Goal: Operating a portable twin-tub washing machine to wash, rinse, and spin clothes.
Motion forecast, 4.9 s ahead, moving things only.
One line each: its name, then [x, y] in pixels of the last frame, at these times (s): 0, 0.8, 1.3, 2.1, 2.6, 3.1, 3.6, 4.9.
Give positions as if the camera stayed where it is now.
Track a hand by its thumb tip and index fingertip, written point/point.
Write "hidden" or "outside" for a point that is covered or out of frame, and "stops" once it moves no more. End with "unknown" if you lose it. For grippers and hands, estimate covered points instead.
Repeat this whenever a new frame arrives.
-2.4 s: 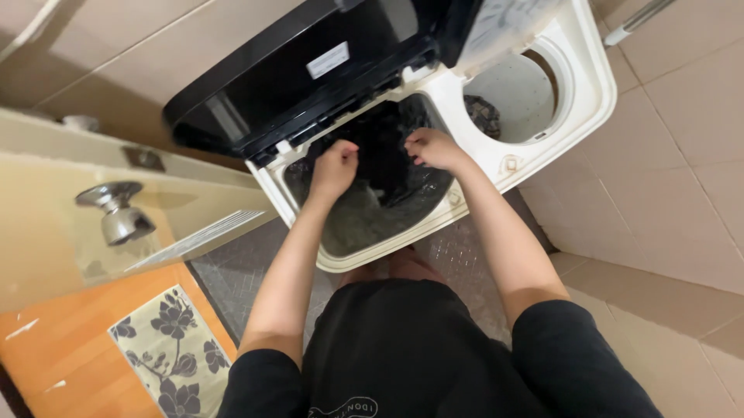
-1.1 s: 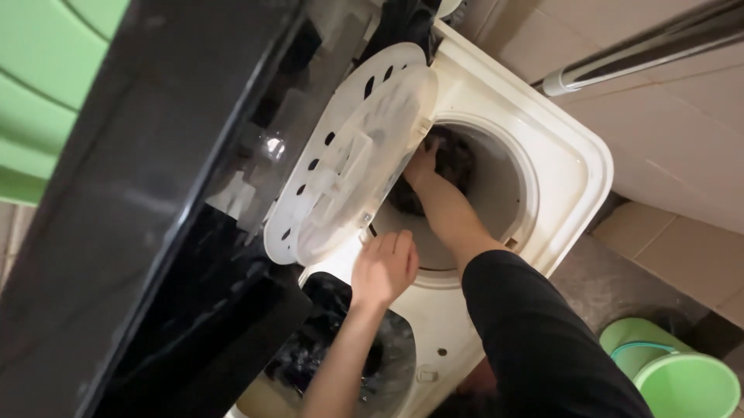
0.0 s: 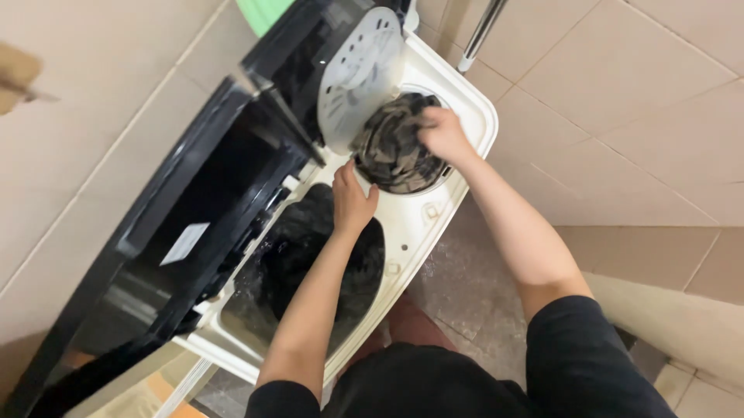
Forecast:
brown and black plaid garment: [398, 145] [290, 271] [312, 304] [300, 255] [323, 236] [332, 246] [300, 239] [300, 239]
left hand: [374, 186]/[351, 159] [271, 283]/[260, 258] [259, 344]/[262, 334] [294, 242]/[297, 224] [313, 233]/[308, 223] [314, 227]/[305, 221] [363, 173]/[363, 165] [366, 166]/[359, 168]
right hand: [421, 134]/[418, 125] [322, 236]/[308, 222] [359, 267]/[353, 241] [327, 211]/[338, 204] [342, 234]/[336, 212] [330, 224]/[319, 207] [410, 173]/[403, 165] [364, 180]/[367, 165]

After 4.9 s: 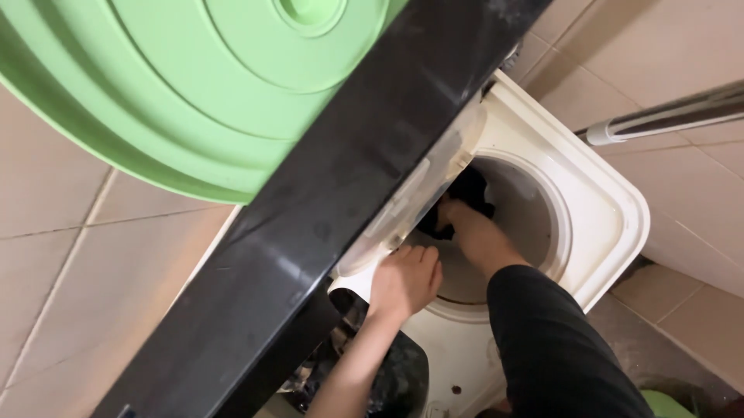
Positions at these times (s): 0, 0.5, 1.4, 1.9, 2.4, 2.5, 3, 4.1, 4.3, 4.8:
navy blue garment: [463, 197] [466, 202] [458, 245] outside [421, 404] [424, 378] [446, 241] [466, 309] [479, 265] [467, 226]
left hand: [440, 262]/[429, 264] [445, 263]/[435, 265] [423, 270]/[422, 256] [332, 388]/[315, 363] [362, 403]/[339, 359] [371, 379]/[350, 336] [370, 283]/[358, 256] [417, 296]/[388, 243] [469, 283]/[396, 212] [420, 215]/[409, 189]
right hand: [435, 204]/[440, 181] [436, 223]/[441, 183] [473, 220]/[469, 225] outside outside/[486, 414] [478, 376]/[473, 369] [461, 213]/[471, 195] [614, 302]/[610, 283] [636, 410]/[619, 389] [560, 312]/[563, 305]

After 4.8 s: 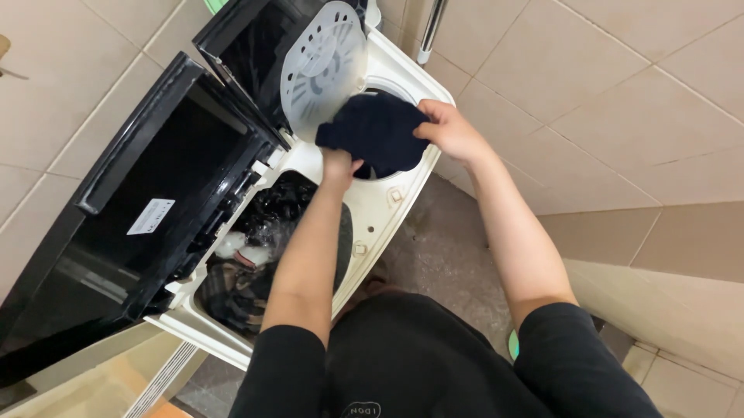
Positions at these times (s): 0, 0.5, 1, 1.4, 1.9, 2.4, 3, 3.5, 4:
navy blue garment: [374, 131] [369, 139] [383, 89] [441, 75] [614, 239] outside [637, 416] [578, 381] [578, 381]
left hand: [347, 142]/[338, 129] [351, 128]/[348, 123] [375, 111]/[364, 76] [360, 148]/[362, 133] [491, 257]/[483, 240] outside outside/[655, 417] outside outside
right hand: [416, 132]/[416, 127] [385, 175]/[410, 121] [377, 126]/[404, 84] [447, 130]/[469, 100] [643, 349]/[644, 327] outside outside outside outside

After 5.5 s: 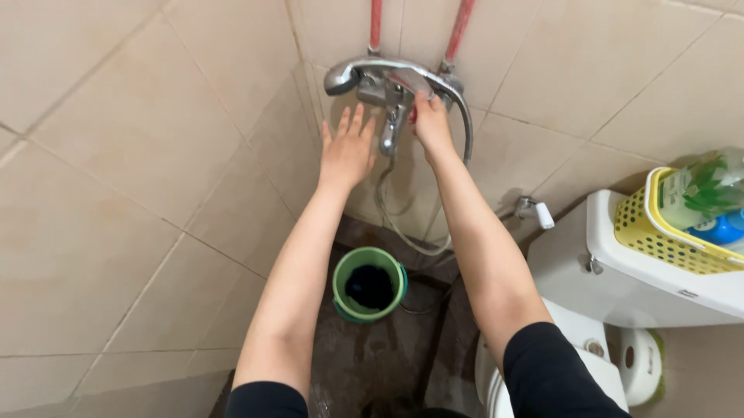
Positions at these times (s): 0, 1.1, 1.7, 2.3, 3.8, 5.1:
white handheld bidet sprayer: [542, 215] [542, 215] [542, 215] [542, 215] [465, 266] [404, 320]
left hand: [371, 158]/[373, 114] [361, 285]/[354, 258] [340, 341]/[329, 320] [434, 311]/[429, 291] [430, 264]/[428, 254] [358, 322]/[353, 310]
right hand: [418, 88]/[414, 101] [406, 261]/[403, 262] [400, 304]/[396, 306] [484, 291]/[480, 293] [455, 282]/[463, 263] [403, 330]/[405, 325]

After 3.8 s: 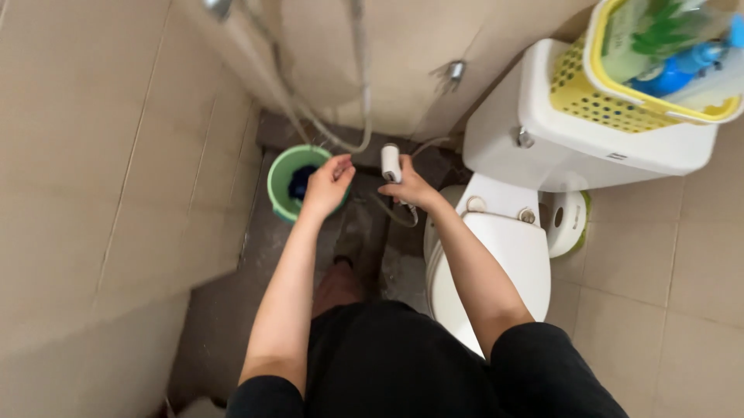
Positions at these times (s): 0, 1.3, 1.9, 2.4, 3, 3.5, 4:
white handheld bidet sprayer: [392, 166] [323, 239] stops
left hand: [352, 170]/[349, 156] [274, 250]/[269, 237] [271, 255]/[266, 241] stops
right hand: [385, 185]/[394, 160] [327, 250]/[331, 243] [327, 254]/[330, 248] [328, 254]/[329, 247] [330, 256]/[331, 249] stops

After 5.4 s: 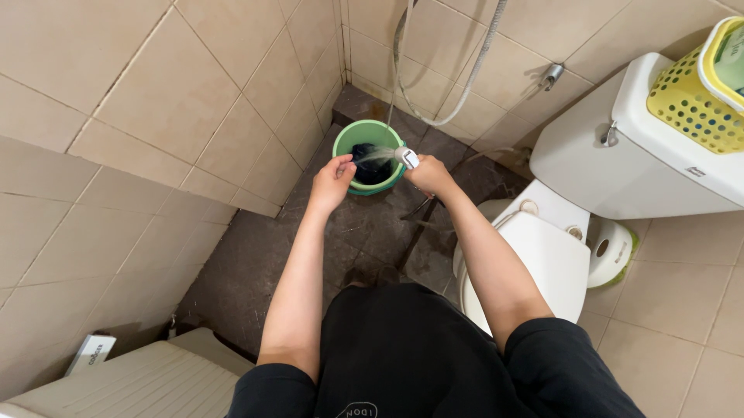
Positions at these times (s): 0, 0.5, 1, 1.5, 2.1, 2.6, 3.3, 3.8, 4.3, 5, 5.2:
white handheld bidet sprayer: [408, 158] [410, 157] [411, 159] [411, 157] [413, 157] [412, 157] [403, 149] [393, 107] [392, 84] stops
left hand: [353, 167]/[350, 155] [354, 167]/[351, 156] [355, 170]/[351, 160] [358, 172]/[354, 161] [360, 170]/[356, 159] [357, 163]/[353, 152] [350, 151]/[346, 138] [362, 95]/[360, 86] [372, 73]/[370, 67] stops
right hand: [408, 173]/[409, 171] [410, 173]/[409, 171] [410, 173]/[411, 170] [412, 171]/[412, 169] [414, 172]/[413, 170] [414, 172]/[414, 170] [403, 164]/[407, 166] [395, 120]/[398, 123] [392, 95]/[394, 100] stops

